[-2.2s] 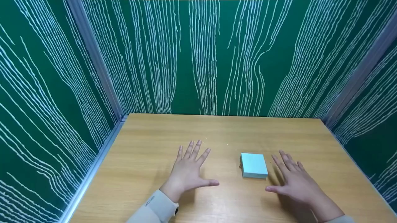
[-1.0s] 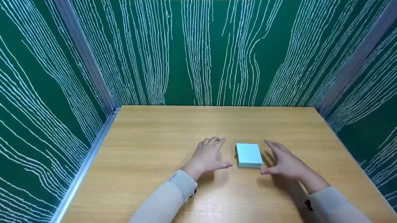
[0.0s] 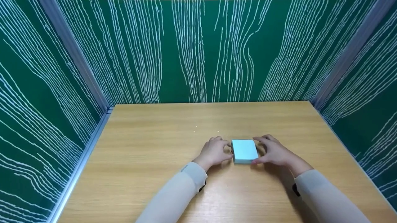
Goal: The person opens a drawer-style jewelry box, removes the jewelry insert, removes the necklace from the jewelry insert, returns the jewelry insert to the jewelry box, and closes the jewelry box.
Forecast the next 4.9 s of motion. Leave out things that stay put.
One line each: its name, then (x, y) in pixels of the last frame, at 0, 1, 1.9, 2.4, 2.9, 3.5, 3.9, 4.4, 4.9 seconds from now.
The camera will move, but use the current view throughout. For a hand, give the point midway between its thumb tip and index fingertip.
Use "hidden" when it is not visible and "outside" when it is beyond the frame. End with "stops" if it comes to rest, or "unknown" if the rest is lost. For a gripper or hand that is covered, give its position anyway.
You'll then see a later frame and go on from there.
left hand: (240, 149) (239, 151) (236, 151) (235, 152) (234, 151) (233, 151) (232, 151) (231, 151) (228, 151)

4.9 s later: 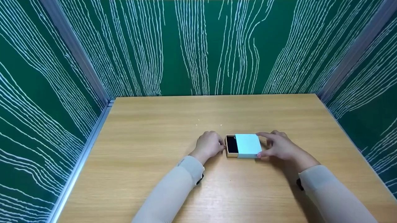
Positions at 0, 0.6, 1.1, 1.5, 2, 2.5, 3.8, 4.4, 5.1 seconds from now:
left hand: (232, 145) (230, 145) (229, 145) (228, 145) (226, 146) (225, 146) (222, 145) (225, 142) (230, 143)

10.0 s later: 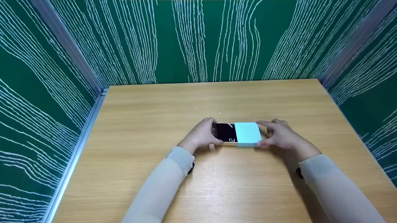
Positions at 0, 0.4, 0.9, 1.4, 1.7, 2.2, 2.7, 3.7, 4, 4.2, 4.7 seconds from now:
black velvet jewelry insert: (225, 133) (223, 132) (222, 132) (222, 132) (222, 132) (221, 129) (220, 125) stops
left hand: (228, 132) (227, 132) (225, 129) (225, 130) (226, 130) (225, 127) (224, 124) stops
right hand: (264, 132) (263, 132) (263, 132) (264, 132) (264, 131) (264, 131) (264, 132) (264, 131) (263, 128) (261, 126) (250, 127)

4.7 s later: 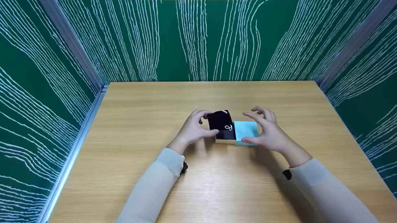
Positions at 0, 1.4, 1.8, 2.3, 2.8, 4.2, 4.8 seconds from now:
black velvet jewelry insert: (220, 121) (224, 124) (226, 124) (224, 124) (222, 124) (215, 129) (212, 132)
silver necklace: (228, 126) (234, 131) (236, 130) (239, 130) (244, 127) (249, 117) (252, 117)
left hand: (224, 121) (229, 124) (229, 125) (228, 125) (225, 125) (218, 129) (216, 132)
right hand: (250, 125) (245, 132) (248, 129) (250, 128) (257, 125) (276, 109) (280, 109)

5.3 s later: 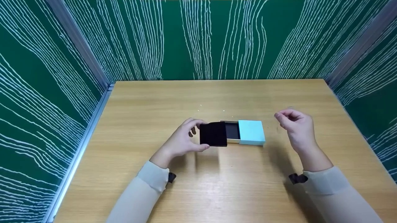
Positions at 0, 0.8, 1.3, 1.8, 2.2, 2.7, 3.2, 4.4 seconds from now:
silver necklace: (279, 126) (263, 138) (258, 149) (257, 151) (256, 152) stops
right hand: (284, 113) (275, 126) (269, 134) (268, 139) (266, 140) (264, 143) (262, 147) (262, 147)

